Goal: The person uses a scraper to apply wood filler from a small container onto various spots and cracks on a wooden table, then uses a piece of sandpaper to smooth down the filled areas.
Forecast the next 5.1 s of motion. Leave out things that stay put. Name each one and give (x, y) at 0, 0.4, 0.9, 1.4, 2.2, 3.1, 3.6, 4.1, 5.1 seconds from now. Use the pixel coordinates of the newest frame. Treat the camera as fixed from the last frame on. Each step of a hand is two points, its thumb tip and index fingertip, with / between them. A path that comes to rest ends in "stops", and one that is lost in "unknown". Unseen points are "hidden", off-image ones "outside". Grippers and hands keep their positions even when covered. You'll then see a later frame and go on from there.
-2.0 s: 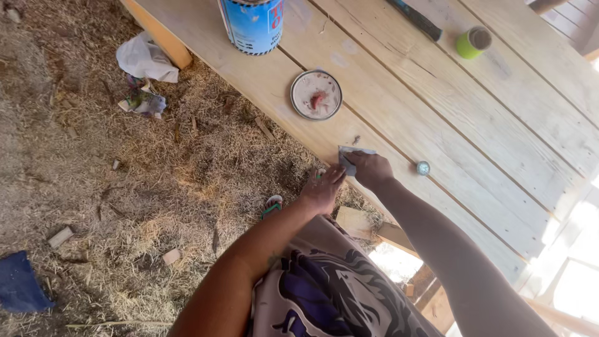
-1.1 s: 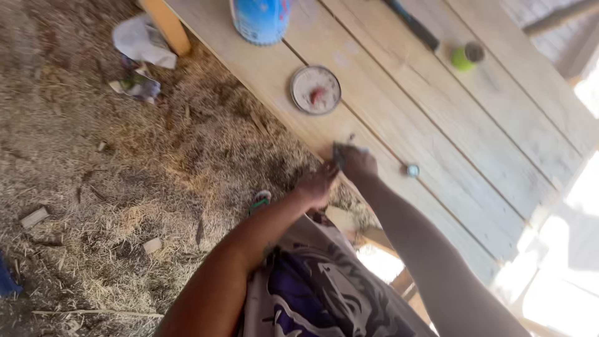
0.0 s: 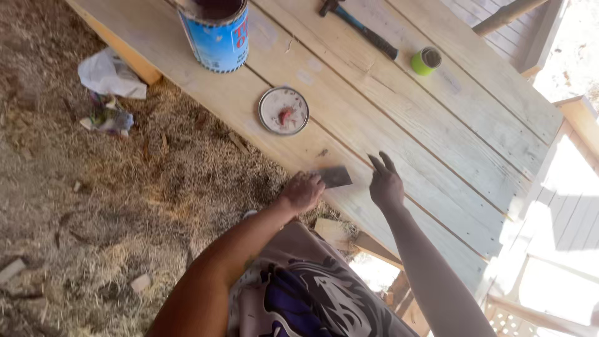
square metal scraper blade: (332, 177) (309, 171) (317, 162) (327, 169) (324, 170) (316, 166) (321, 170) (321, 167) (311, 176)
square metal scraper blade: (376, 167) (334, 191) (346, 180) (341, 190) (318, 177) (318, 152) (320, 186) (313, 179) (340, 139)
left hand: (317, 196)/(315, 191) (319, 184)/(319, 197) (321, 182)/(322, 190) (328, 184)/(328, 199) (324, 187)/(321, 197) (322, 183)/(315, 194) (318, 183)/(315, 185) (319, 178)/(315, 188) (302, 180)/(303, 191)
right hand: (375, 174)/(369, 156) (352, 188)/(337, 174) (330, 185)/(319, 170) (349, 202)/(336, 186) (329, 184)/(319, 170) (328, 174)/(319, 161) (332, 190)/(316, 175) (323, 183)/(311, 169) (349, 143)/(338, 135)

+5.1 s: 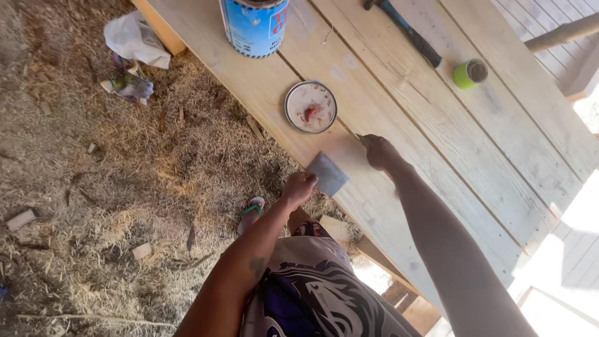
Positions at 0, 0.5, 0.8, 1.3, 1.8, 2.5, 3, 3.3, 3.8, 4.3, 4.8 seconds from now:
square metal scraper blade: (327, 174) (285, 224) (257, 223) (237, 231) (169, 225) (134, 231) (169, 249) (179, 223) (193, 223) (181, 212) (222, 200)
square metal scraper blade: (363, 142) (316, 195) (293, 218) (234, 182) (248, 204) (175, 248) (247, 220) (181, 281) (195, 282) (187, 254) (315, 173)
left hand: (317, 176)/(316, 188) (272, 206)/(283, 197) (234, 211)/(237, 199) (213, 216)/(219, 202) (138, 230)/(131, 219) (129, 252)/(126, 229) (141, 250)/(148, 229) (152, 219)/(182, 191) (132, 216)/(199, 170) (152, 217)/(188, 162) (213, 200)/(218, 217)
right hand: (372, 148)/(361, 137) (319, 168)/(309, 161) (273, 192)/(280, 173) (241, 188)/(229, 182) (253, 219)/(250, 210) (191, 266)/(166, 257) (245, 212)/(235, 191) (206, 287)/(179, 275) (211, 285)/(185, 272) (216, 255)/(201, 231) (320, 175)/(321, 157)

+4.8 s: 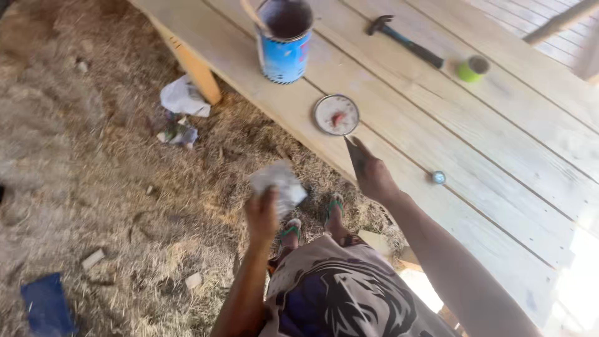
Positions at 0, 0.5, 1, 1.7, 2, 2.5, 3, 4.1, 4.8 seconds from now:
square metal scraper blade: (278, 187) (357, 188) (373, 186) (395, 183) (405, 196) (401, 190) (396, 184) hidden (423, 182)
square metal scraper blade: (356, 159) (404, 184) (410, 181) (416, 180) (413, 184) (408, 190) (413, 177) (398, 184) (400, 173)
left hand: (271, 188)/(276, 204) (355, 192)/(350, 202) (401, 197)/(385, 196) (397, 197)/(388, 201) (397, 203)/(387, 205) (393, 203)/(384, 204) (397, 199)/(385, 205) (387, 187)/(380, 194) (399, 201)/(396, 174)
right hand: (361, 160)/(358, 146) (421, 182)/(443, 172) (429, 190)/(411, 182) (401, 191)/(394, 176) (410, 204)/(398, 189) (404, 204)/(391, 193) (403, 191)/(394, 179) (422, 158)/(420, 143) (438, 180)/(431, 164)

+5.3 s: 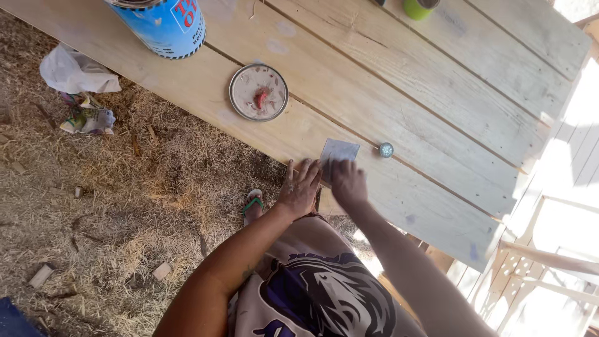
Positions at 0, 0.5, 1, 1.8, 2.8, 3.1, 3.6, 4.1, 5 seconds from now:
square metal scraper blade: (331, 172) (337, 192) (334, 185) (325, 178) (315, 177) (267, 195) (261, 200) (241, 193) (275, 207)
square metal scraper blade: (339, 157) (337, 162) (338, 167) (340, 160) (285, 205) (251, 233) (216, 255) (149, 218) (156, 238)
left hand: (315, 194)/(320, 170) (316, 200)/(319, 173) (310, 202)/(315, 181) (323, 176)/(315, 189) (285, 216)/(279, 186) (241, 235)/(244, 215) (207, 250)/(213, 225) (148, 232)/(146, 221) (147, 247)/(142, 245)
right hand: (337, 177)/(336, 166) (343, 202)/(332, 187) (346, 194)/(335, 181) (329, 180)/(323, 165) (319, 146)/(292, 148) (257, 165)/(238, 155) (261, 157)/(224, 153) (247, 211)/(235, 203) (275, 200)/(261, 181)

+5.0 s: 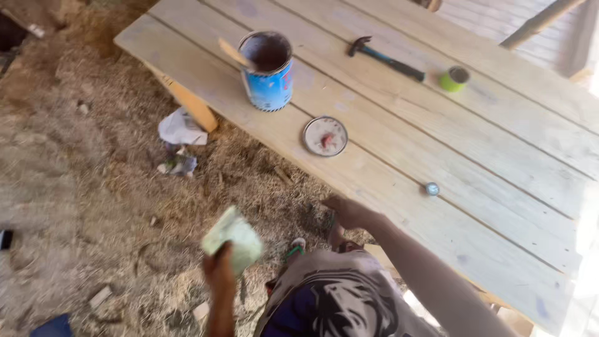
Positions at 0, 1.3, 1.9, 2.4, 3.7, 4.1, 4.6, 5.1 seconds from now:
square metal scraper blade: (331, 221) (366, 123) (250, 90) (289, 71) (348, 92) (349, 88) (360, 69) (358, 78)
square metal scraper blade: (233, 240) (207, 145) (202, 146) (182, 113) (250, 63) (250, 68) (255, 70) (254, 72)
flat wooden stirring stick: (237, 54) (237, 54) (220, 56) (276, 47) (329, 68) (328, 82) (352, 63) (351, 70)
left hand: (227, 246)/(221, 246) (190, 145)/(192, 139) (184, 135)/(191, 135) (174, 116)/(174, 110) (234, 48)/(244, 47) (235, 55)/(248, 55) (240, 61)/(255, 61) (240, 65)/(253, 60)
right hand: (331, 214)/(319, 198) (355, 102)/(351, 111) (236, 71)/(238, 63) (269, 40)/(274, 48) (341, 61)/(336, 52) (346, 71)/(336, 71) (358, 40)/(356, 44) (364, 52)/(357, 54)

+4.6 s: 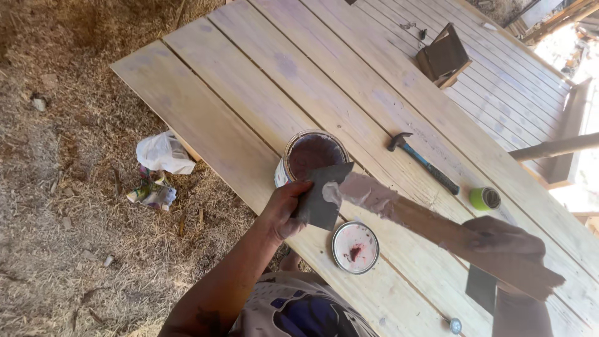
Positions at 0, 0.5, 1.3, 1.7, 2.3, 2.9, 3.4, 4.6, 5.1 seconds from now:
square metal scraper blade: (482, 287) (464, 278) (420, 252) (433, 259) (461, 245) (409, 243) (394, 256) (409, 253) (432, 224)
square metal scraper blade: (324, 196) (323, 199) (324, 200) (320, 205) (317, 199) (283, 207) (332, 214) (359, 226) (382, 218)
flat wooden stirring stick: (445, 232) (432, 226) (396, 199) (410, 207) (434, 184) (331, 133) stops
left hand: (308, 182)/(325, 182) (308, 186)/(324, 184) (308, 185)/(321, 175) (305, 189)/(319, 179) (298, 187)/(311, 180) (275, 216)/(269, 196) (319, 202)/(330, 196) (344, 227)/(352, 212) (367, 230)/(376, 210)
right hand: (487, 252)/(474, 242) (480, 251)/(466, 244) (432, 210)/(430, 220) (446, 215)/(442, 217) (476, 192)/(468, 191) (434, 216)/(407, 223) (386, 254)/(385, 252) (409, 257)/(409, 252) (417, 236)/(422, 232)

